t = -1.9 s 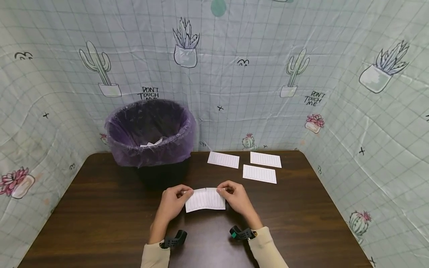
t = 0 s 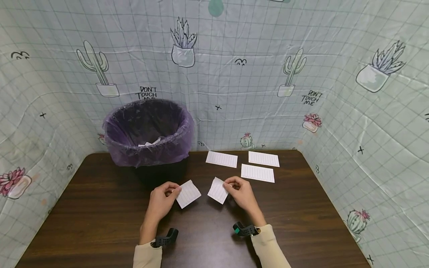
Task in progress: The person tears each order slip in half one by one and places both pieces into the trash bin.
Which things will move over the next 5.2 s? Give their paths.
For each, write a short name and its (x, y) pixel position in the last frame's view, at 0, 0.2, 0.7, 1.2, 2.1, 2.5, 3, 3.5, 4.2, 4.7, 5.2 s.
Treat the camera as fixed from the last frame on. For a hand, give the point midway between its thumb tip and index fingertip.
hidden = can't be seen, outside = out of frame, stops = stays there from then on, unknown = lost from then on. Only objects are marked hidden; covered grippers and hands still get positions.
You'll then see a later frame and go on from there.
white lined order slip: (188, 194) (189, 194) (190, 194) (191, 193) (191, 192) (191, 193) (191, 192) (181, 190) (181, 187) (176, 179) (164, 165)
torn half of white lined slip: (218, 191) (218, 190) (221, 188) (221, 189) (222, 189) (223, 189) (222, 188) (222, 185) (214, 184) (206, 178) (196, 165)
left hand: (183, 187) (184, 187) (185, 187) (186, 187) (186, 188) (187, 187) (187, 187) (176, 184) (175, 180) (170, 174) (160, 159)
right hand: (226, 183) (226, 183) (228, 183) (228, 182) (228, 182) (230, 181) (229, 182) (230, 178) (222, 177) (213, 171) (204, 158)

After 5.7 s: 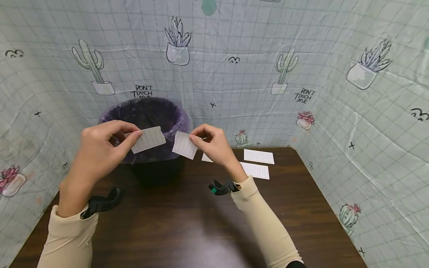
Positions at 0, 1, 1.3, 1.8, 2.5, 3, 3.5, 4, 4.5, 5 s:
white lined order slip: (148, 139) (138, 122) (138, 127) (140, 131) hidden hidden hidden hidden hidden hidden
torn half of white lined slip: (185, 145) (181, 134) (180, 131) (173, 122) (160, 115) (157, 114) (153, 114) (154, 137) hidden hidden
left hand: (143, 134) (134, 117) (135, 121) (137, 124) (135, 123) (136, 127) (136, 133) (139, 143) (154, 152) (172, 167)
right hand: (193, 137) (191, 126) (188, 124) (180, 115) (165, 107) (162, 105) (157, 105) (160, 107) (197, 114) (238, 137)

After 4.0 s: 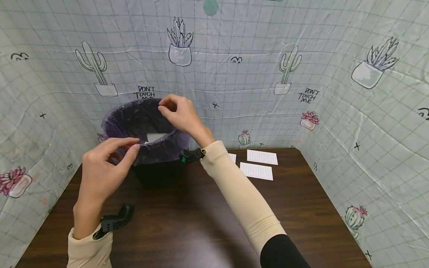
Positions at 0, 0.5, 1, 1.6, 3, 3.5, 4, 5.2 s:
white lined order slip: (257, 171) (257, 171) (257, 171) (257, 171) (237, 174) (219, 180) (206, 186) (199, 189)
left hand: (142, 144) (156, 153) (174, 168) (178, 175) (197, 181) stops
right hand: (163, 107) (200, 114) (241, 137) (260, 159) (255, 172) (237, 179) (222, 184) (214, 186)

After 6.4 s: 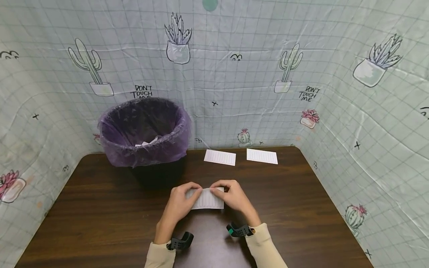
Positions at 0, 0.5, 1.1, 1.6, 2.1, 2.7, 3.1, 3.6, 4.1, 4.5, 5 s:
left hand: (205, 188) (205, 189) (205, 192) (200, 191) (196, 188) (196, 186) (190, 185) stops
right hand: (212, 188) (209, 190) (206, 192) (205, 192) (213, 185) (216, 182) (217, 183) stops

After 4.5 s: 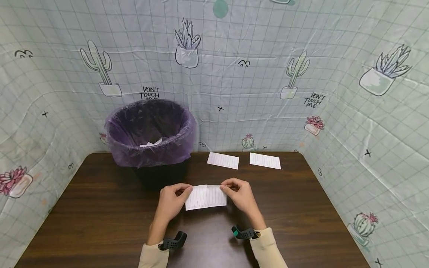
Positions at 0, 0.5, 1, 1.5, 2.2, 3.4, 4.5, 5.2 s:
white lined order slip: (206, 197) (206, 195) (206, 195) (194, 190) (190, 188) (190, 189) (190, 185) (181, 171)
torn half of white lined slip: hidden hidden hidden (220, 188) (224, 186) (223, 187) (219, 182) (207, 173)
left hand: (193, 187) (194, 185) (194, 185) (189, 184) (183, 182) (184, 184) (184, 180) (175, 164)
right hand: (222, 185) (223, 185) (225, 183) (230, 181) (233, 179) (231, 180) (229, 175) (215, 165)

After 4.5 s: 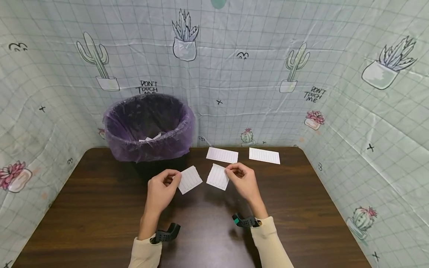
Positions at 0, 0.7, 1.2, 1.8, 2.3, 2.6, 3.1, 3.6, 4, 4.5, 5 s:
white lined order slip: (190, 179) (180, 165) (170, 153) (156, 135) (146, 122) (141, 119) (140, 122) (147, 130) (148, 135) hidden hidden
torn half of white lined slip: (218, 176) (206, 168) (196, 159) (191, 136) (186, 121) (180, 115) (169, 109) (163, 109) (163, 113) (163, 114) (167, 117)
left hand: (183, 174) (174, 159) (163, 147) (147, 130) (137, 116) (131, 111) (134, 116) (142, 124) (141, 126) stops
right hand: (228, 169) (214, 159) (204, 149) (200, 127) (195, 112) (189, 105) (177, 102) (171, 101) (170, 105) (170, 104) (173, 103)

